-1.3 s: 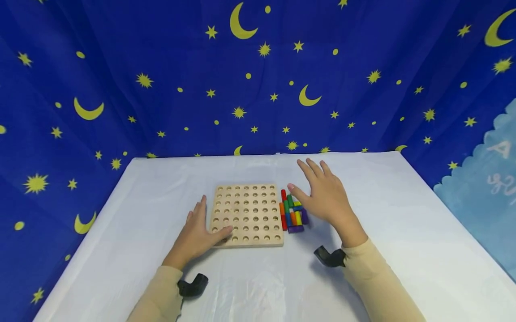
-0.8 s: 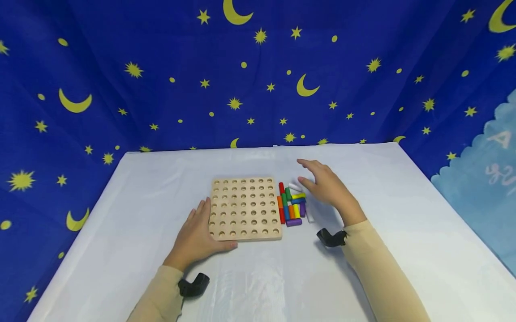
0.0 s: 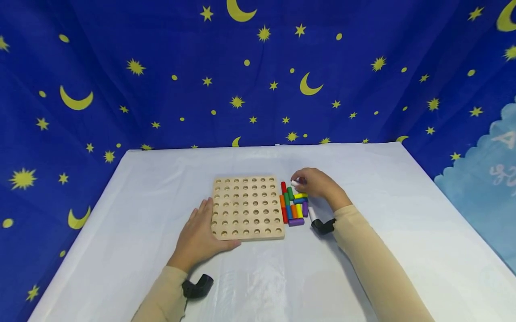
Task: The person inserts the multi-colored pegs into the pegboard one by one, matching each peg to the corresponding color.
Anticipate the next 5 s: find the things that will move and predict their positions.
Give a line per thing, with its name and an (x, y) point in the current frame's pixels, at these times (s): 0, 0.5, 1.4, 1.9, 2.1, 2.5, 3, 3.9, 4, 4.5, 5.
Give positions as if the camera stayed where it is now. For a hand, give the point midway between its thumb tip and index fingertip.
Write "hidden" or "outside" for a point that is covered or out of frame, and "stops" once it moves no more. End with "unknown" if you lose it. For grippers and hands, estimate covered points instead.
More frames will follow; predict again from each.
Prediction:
white peg: (295, 183) (286, 171) (263, 172) stops
white peg: (312, 214) (312, 214) (312, 214) (312, 214) (312, 214) (312, 214) (312, 214) (312, 214) (312, 214) (316, 208) (319, 199)
right hand: (291, 185) (283, 174) (260, 176) (260, 177) (260, 179) (264, 176) (282, 175) (310, 205) (310, 208) (312, 212) (316, 204)

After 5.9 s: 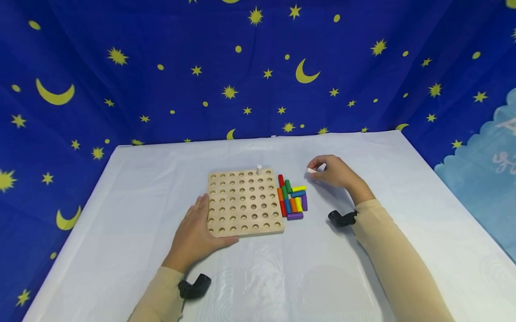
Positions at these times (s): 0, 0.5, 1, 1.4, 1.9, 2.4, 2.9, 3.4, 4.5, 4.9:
white peg: (311, 171) (297, 164) (275, 163) (269, 166) stops
yellow peg: (299, 189) (299, 189) (299, 189) (299, 189) (299, 189) (299, 189) (299, 187) (301, 185) (278, 170) (263, 173)
right hand: (307, 173) (293, 166) (272, 166) (266, 168) (268, 169) (290, 180) (299, 186) (298, 186) (275, 175) (261, 177)

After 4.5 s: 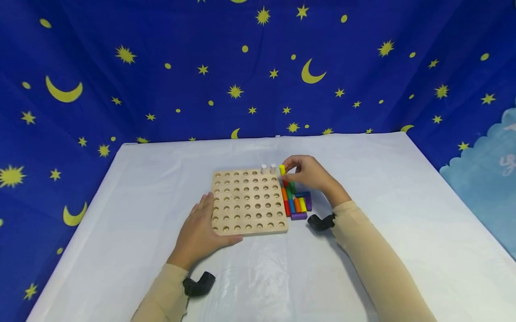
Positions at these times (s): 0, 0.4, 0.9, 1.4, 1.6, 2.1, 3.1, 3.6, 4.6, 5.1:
yellow peg: (283, 170) (268, 173) (263, 174) stops
yellow peg: (302, 205) (302, 205) (302, 205) (302, 205) (302, 205) (302, 205) (302, 202) (302, 202) (306, 201) (302, 194)
right hand: (279, 175) (265, 177) (261, 178) (261, 179) (262, 178) (284, 187) (300, 204) (301, 205) (304, 206) (300, 198)

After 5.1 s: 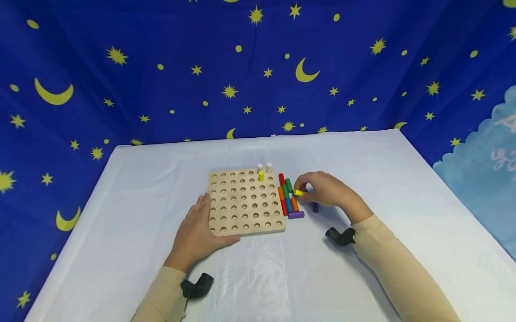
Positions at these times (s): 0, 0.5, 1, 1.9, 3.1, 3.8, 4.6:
yellow peg: (298, 193) (284, 171) (272, 171) stops
blue peg: (298, 193) (298, 193) (298, 193) (298, 193) (295, 183) (270, 179) (262, 183)
right hand: (296, 197) (280, 176) (269, 175) (280, 176) (292, 187) (266, 183) (259, 187)

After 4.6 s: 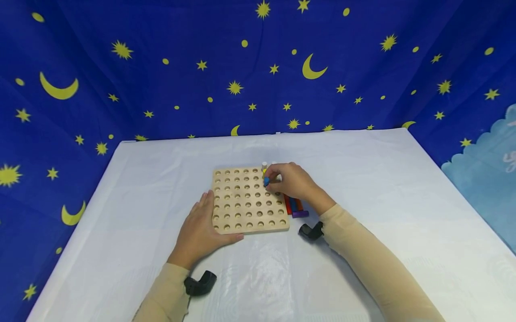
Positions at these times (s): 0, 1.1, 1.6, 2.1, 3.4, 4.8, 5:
blue peg: (293, 205) (293, 201) (294, 200) (296, 201) (285, 178) (277, 182) (277, 182)
right hand: (263, 186) (291, 203) (293, 204) (297, 204) (281, 181) (283, 189) (283, 191)

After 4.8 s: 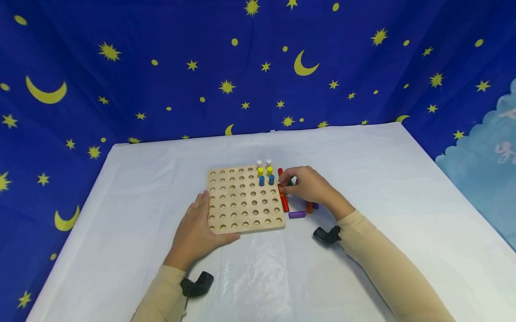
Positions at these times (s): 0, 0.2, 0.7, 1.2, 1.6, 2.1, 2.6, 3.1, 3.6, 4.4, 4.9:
orange peg: (281, 191) (281, 190) (282, 190) (282, 190) (284, 191) (284, 187) (272, 182) (265, 186) stops
right hand: (278, 188) (278, 190) (281, 192) (282, 193) (281, 194) (279, 191) (269, 187) (261, 191) (260, 193) (300, 197) (308, 206)

